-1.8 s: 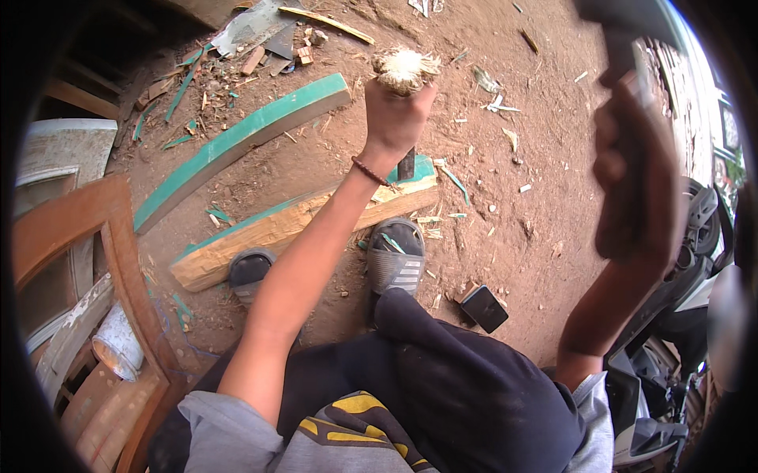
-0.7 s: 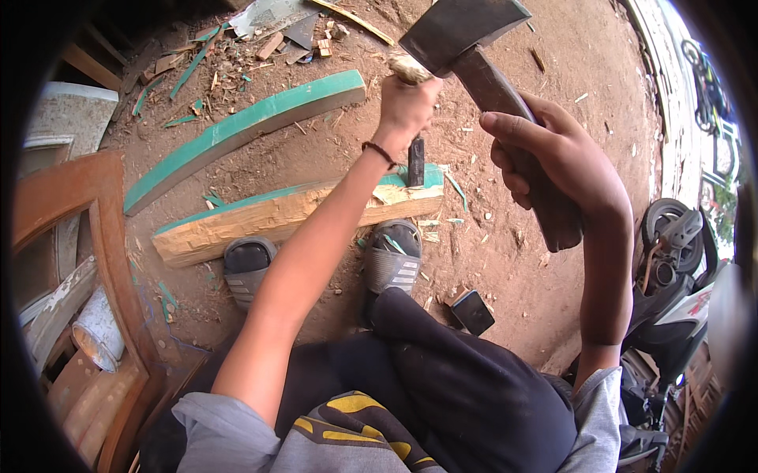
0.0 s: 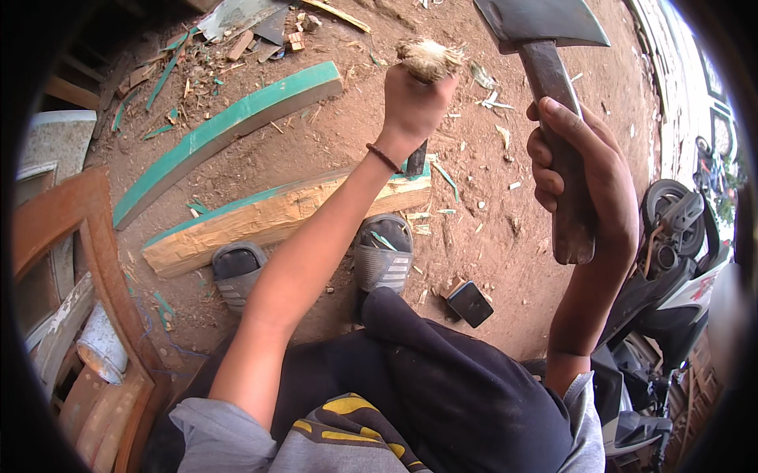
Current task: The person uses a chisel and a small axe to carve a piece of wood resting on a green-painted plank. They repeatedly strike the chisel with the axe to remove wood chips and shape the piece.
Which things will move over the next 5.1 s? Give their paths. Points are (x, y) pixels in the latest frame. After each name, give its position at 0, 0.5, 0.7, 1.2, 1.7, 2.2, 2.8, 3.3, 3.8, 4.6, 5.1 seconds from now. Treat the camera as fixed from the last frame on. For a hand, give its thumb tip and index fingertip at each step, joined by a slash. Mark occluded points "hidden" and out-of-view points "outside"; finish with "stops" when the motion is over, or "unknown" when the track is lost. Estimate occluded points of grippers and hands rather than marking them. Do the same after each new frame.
chisel with frayed wooden handle: (428, 65) (447, 71) (434, 78) (440, 72) (414, 108) (375, 203) (337, 241) (318, 188) (268, 148) (419, 76) (414, 51)
small axe: (554, 95) (689, 157) (522, 89) (625, 79) (524, 109) (499, 159) stops
chiseled wood piece with green paint: (287, 214) (287, 214) (287, 214) (287, 214) (287, 214) (287, 214) (299, 198) (296, 206) (297, 237) (309, 237) (309, 237)
left hand: (452, 75)/(447, 88) (475, 92)/(478, 98) (466, 88)/(466, 99) (459, 93)/(445, 108) (450, 43)/(443, 59) (366, 197)/(380, 179) (327, 248)/(330, 232) (316, 212)/(326, 188) (278, 178)/(272, 152) (455, 81)/(450, 95) (449, 51)/(438, 56)

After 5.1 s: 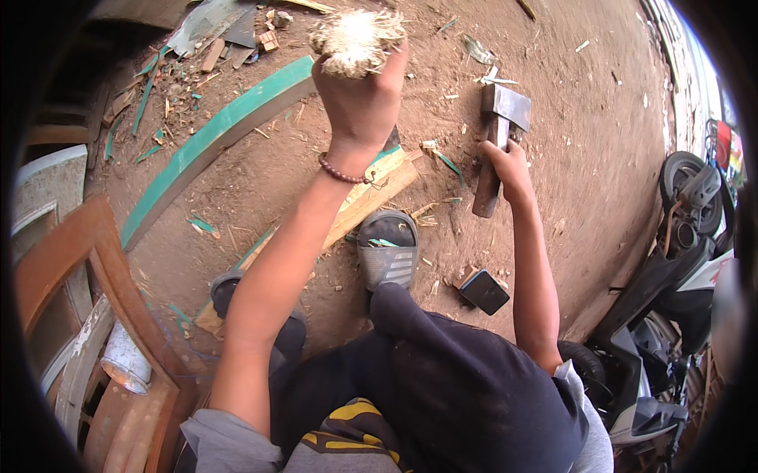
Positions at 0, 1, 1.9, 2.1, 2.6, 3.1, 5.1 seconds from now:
chisel with frayed wooden handle: (356, 47) (279, 74) (239, 84) (241, 76) (234, 75) (239, 77) (270, 83)
small axe: (497, 140) (416, 19) hidden outside hidden hidden (483, 120)
left hand: (402, 38)/(388, 47) (304, 67)/(308, 65) (262, 80)/(264, 107) (263, 83)/(269, 103) (254, 81)/(261, 102) (263, 82)/(267, 102) (302, 65)/(294, 92)
right hand: (483, 145)/(491, 145) (221, 129)/(293, 76) unknown

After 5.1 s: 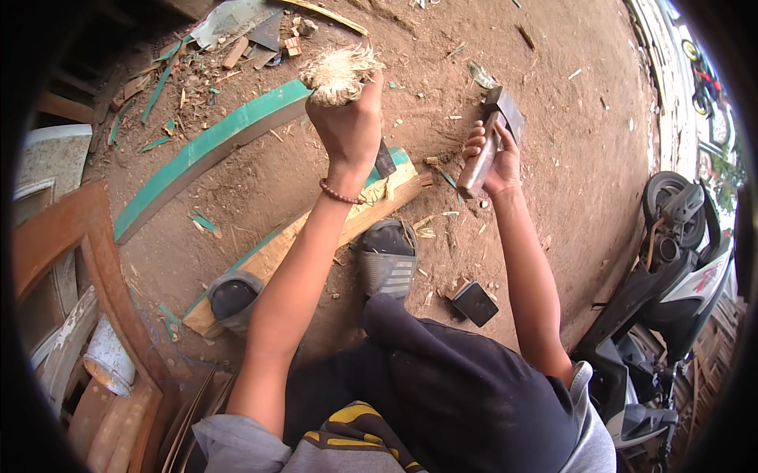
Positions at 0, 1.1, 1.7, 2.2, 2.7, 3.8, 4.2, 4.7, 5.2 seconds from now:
chisel with frayed wooden handle: (342, 78) (330, 81) (315, 108) (317, 85) (296, 76) (340, 102) (342, 132) (374, 160) (376, 177)
small axe: (489, 140) (503, 142) (386, 69) (468, 15) (593, 19) (520, 141) (543, 161) stops
left hand: (373, 69)/(365, 91) (357, 78)/(354, 97) (344, 89)/(350, 89) (347, 87)/(346, 83) (323, 81)/(324, 92) (352, 41)/(342, 59) (352, 38)/(334, 64) (384, 29)/(358, 69) (387, 62)/(369, 91)
right hand: (500, 124)/(482, 125) (488, 122)/(482, 135) (347, 118)/(389, 111) outside unknown

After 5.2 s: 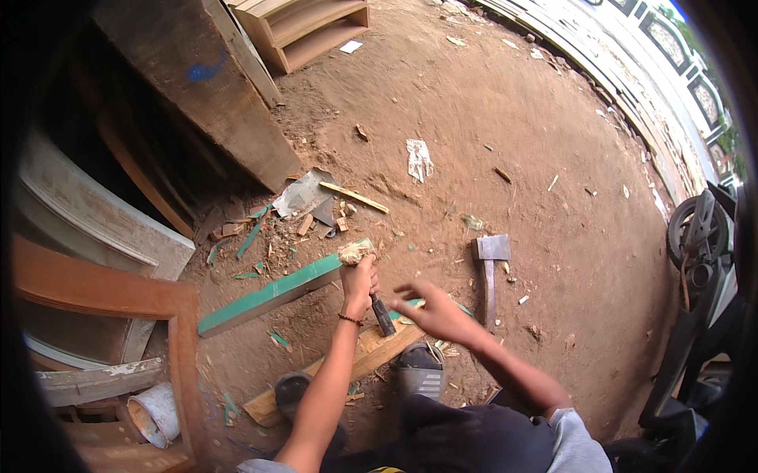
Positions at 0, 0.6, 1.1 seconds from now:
chisel with frayed wooden handle: (372, 293) (387, 301) (385, 300)
left hand: (371, 254)/(366, 265) (388, 263)/(384, 271) (389, 262)/(384, 270)

